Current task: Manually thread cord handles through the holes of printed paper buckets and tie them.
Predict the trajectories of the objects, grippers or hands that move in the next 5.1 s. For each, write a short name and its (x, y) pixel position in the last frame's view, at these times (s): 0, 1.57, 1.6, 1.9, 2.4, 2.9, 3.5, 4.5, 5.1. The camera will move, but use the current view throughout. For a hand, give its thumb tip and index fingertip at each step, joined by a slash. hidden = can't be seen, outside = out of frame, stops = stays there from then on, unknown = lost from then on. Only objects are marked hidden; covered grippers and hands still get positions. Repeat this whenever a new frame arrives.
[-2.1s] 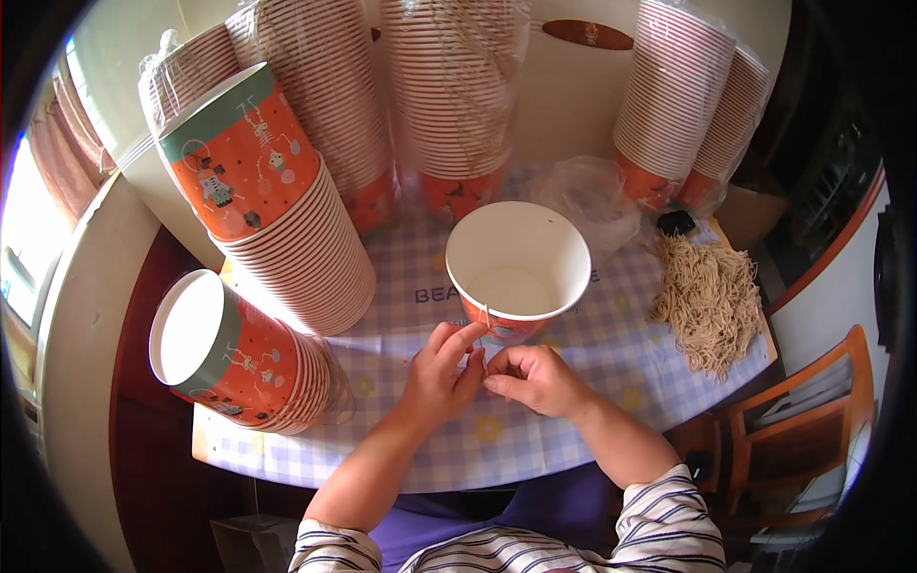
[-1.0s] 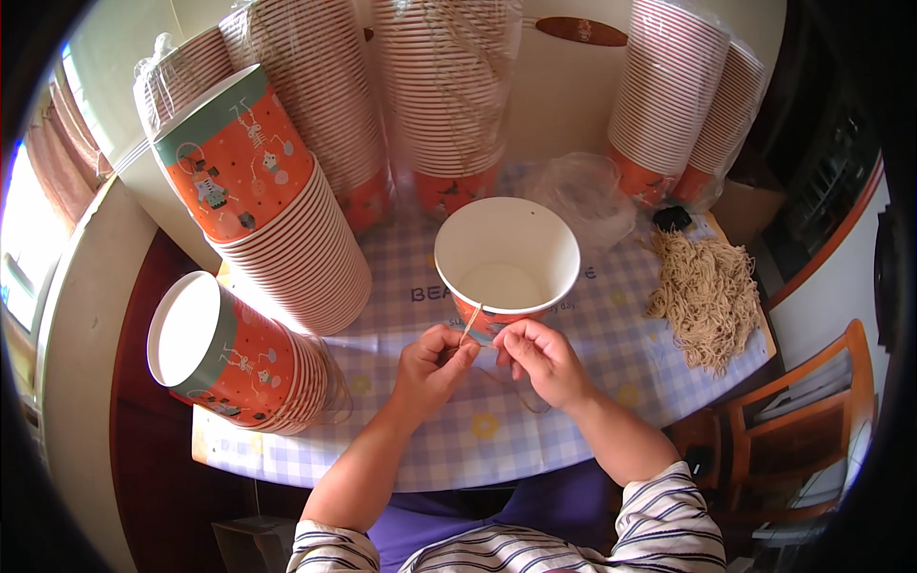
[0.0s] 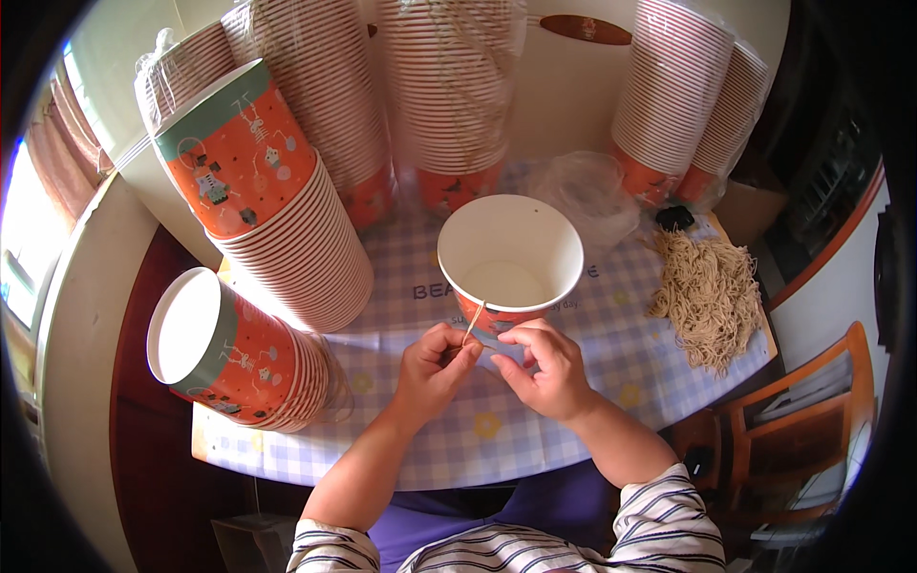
orange printed paper bucket: (510, 265) (484, 262) (482, 260) (475, 260) stops
left hand: (477, 349)/(475, 349) (482, 344)/(483, 346) (481, 344)/(483, 346) (477, 343)/(480, 351) (482, 347)/(481, 344) (485, 349)/(481, 334) (477, 345)/(473, 336) (467, 334)/(469, 333) (479, 344)/(479, 326)
right hand: (497, 357)/(507, 337) (492, 340)/(494, 329) (491, 339)/(493, 328) (490, 343)/(484, 333) (499, 334)/(488, 333) stops

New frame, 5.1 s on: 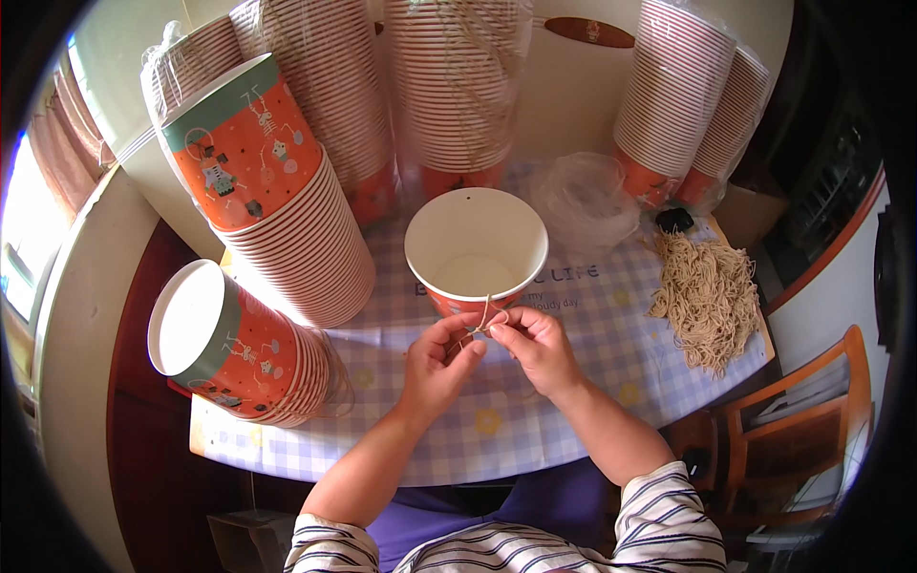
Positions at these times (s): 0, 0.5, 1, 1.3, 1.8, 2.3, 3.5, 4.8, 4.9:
left hand: (481, 340)/(481, 323) (476, 337)/(471, 336) (468, 336)/(473, 335) (469, 335)/(473, 338) (479, 341)/(481, 344) (481, 351)/(480, 351) (482, 376)/(476, 375) stops
right hand: (496, 327)/(491, 326) (492, 332)/(487, 331) (496, 329)/(491, 326) (497, 327)/(494, 325) (497, 320)/(494, 319) (480, 345)/(480, 340) (488, 324)/(484, 317) stops

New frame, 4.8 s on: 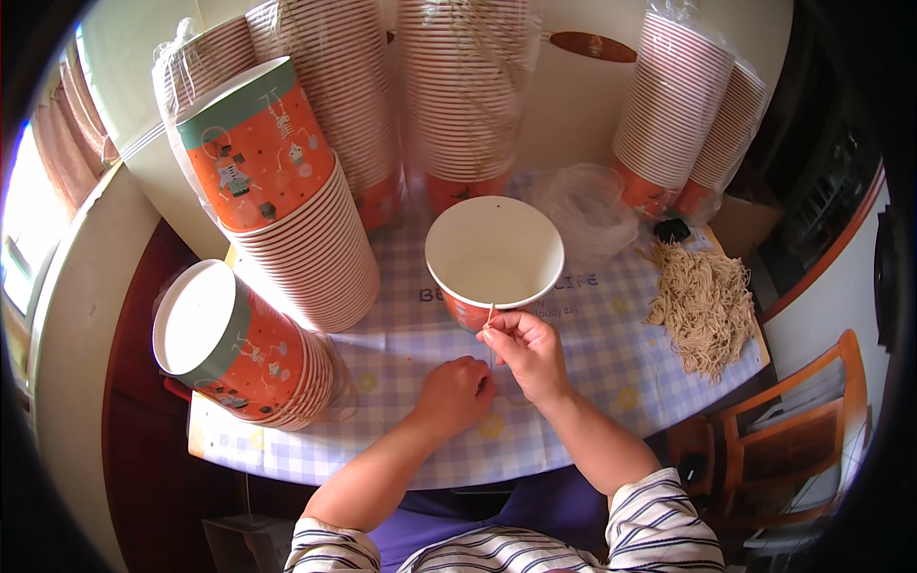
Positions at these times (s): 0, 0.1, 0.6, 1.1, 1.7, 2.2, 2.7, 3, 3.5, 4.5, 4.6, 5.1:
orange printed paper bucket: (494, 264) (496, 265) (495, 260) (497, 259) (488, 253) (480, 251) (483, 252) (482, 251) (473, 249) (485, 261) (495, 258) (527, 253)
beige cord handle: (489, 328) (488, 328) (493, 316) (497, 315) (490, 312) (493, 314) (492, 319) (492, 320) (489, 320) (524, 355) (530, 353) (534, 330)
left hand: (488, 383)/(481, 382) (487, 382)/(481, 382) (495, 391)/(485, 393) (498, 394)/(488, 395) (477, 308)/(499, 279) (483, 307)/(501, 282) (486, 308)/(504, 280) (486, 308)/(503, 283) (484, 306)/(498, 281) (511, 360)/(512, 348) (513, 366)/(519, 367) (454, 365)/(454, 370)
right hand: (490, 329)/(486, 329) (488, 331)/(484, 330) (487, 309)/(481, 312) (491, 303)/(484, 312) (497, 313)/(488, 310) (491, 311)/(485, 314) (487, 314)/(480, 317) (486, 316)/(477, 317) (486, 314)/(482, 318) (520, 301)/(512, 307) (538, 290)/(530, 298) (601, 267)/(591, 265)

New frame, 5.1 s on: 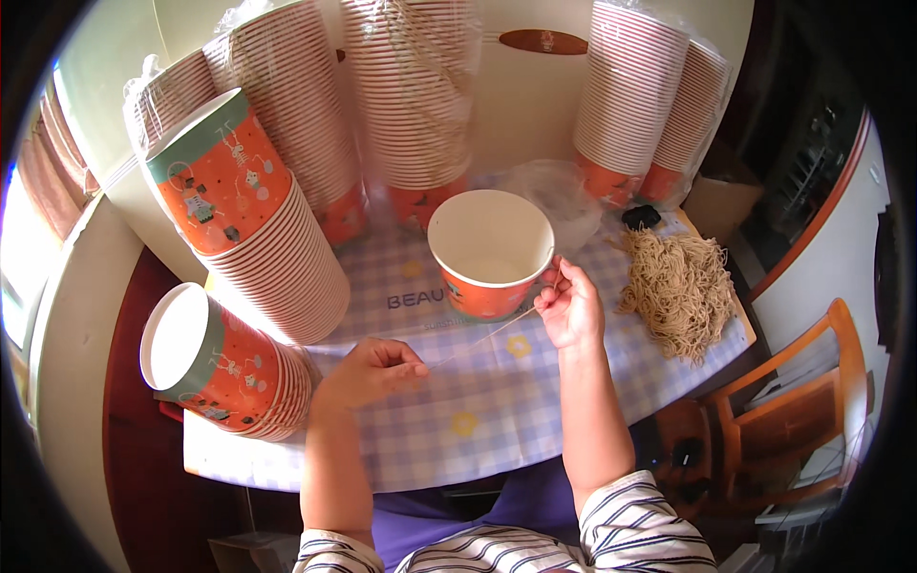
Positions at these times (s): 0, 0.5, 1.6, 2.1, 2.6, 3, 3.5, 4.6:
beige cord handle: (499, 328) (457, 357) (468, 342) (446, 370) (443, 363) (444, 360) (443, 356) (453, 343)
left hand: (422, 368)/(424, 373) (443, 361)/(454, 358) (445, 384)/(447, 381) (442, 376)/(445, 377) (438, 366)/(439, 371) (440, 360)/(441, 364) (440, 360)/(434, 363) (442, 347)/(441, 343)
right hand: (563, 261)/(553, 259) (423, 388)/(424, 329) (488, 312)/(493, 319) (443, 392)/(424, 349) (451, 365)/(450, 360) (451, 358)/(451, 354) (450, 357)/(450, 351) (462, 345)/(462, 341)

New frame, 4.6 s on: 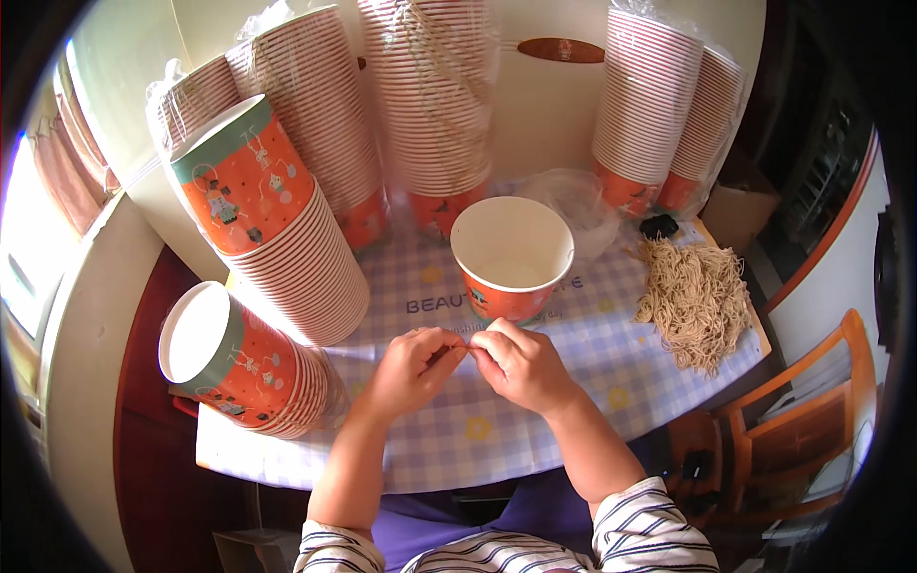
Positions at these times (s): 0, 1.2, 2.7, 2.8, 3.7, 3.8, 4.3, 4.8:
beige cord handle: (470, 348) (465, 328) (453, 334) stops
left hand: (458, 352)/(458, 348) (433, 358)/(430, 339) unknown
right hand: (479, 351)/(478, 346) (472, 325)/(478, 322) (464, 330)/(463, 331) stops

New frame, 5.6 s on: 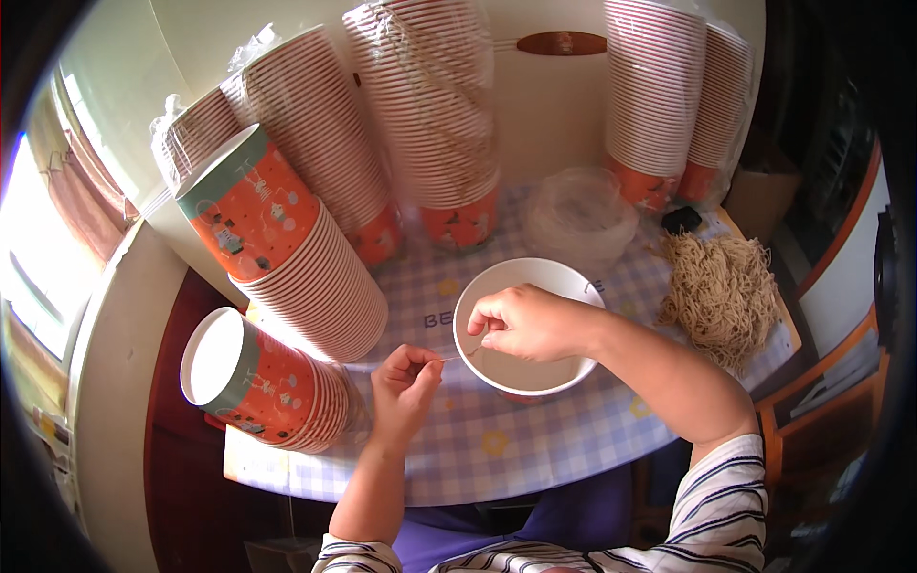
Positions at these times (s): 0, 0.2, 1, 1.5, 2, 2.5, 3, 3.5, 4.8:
beige cord handle: (468, 352) (468, 355) (483, 341) (494, 365) (489, 371) (486, 362) (480, 364) (469, 364) (464, 370)
left hand: (437, 361)/(437, 362) (440, 367)/(441, 364) (482, 359)/(470, 337) (478, 376)/(476, 356) (470, 380)/(479, 382) (475, 367)/(482, 366) (465, 362)/(481, 368) (462, 367)/(460, 363) (448, 392)/(441, 368)
right hand: (486, 343)/(479, 335) (490, 350)/(486, 343) (500, 336)/(497, 334) (513, 351)/(511, 343) (515, 369)/(514, 361) (484, 381)/(467, 349) (488, 365)/(490, 359) (478, 366)/(479, 358) (480, 353)/(476, 362)

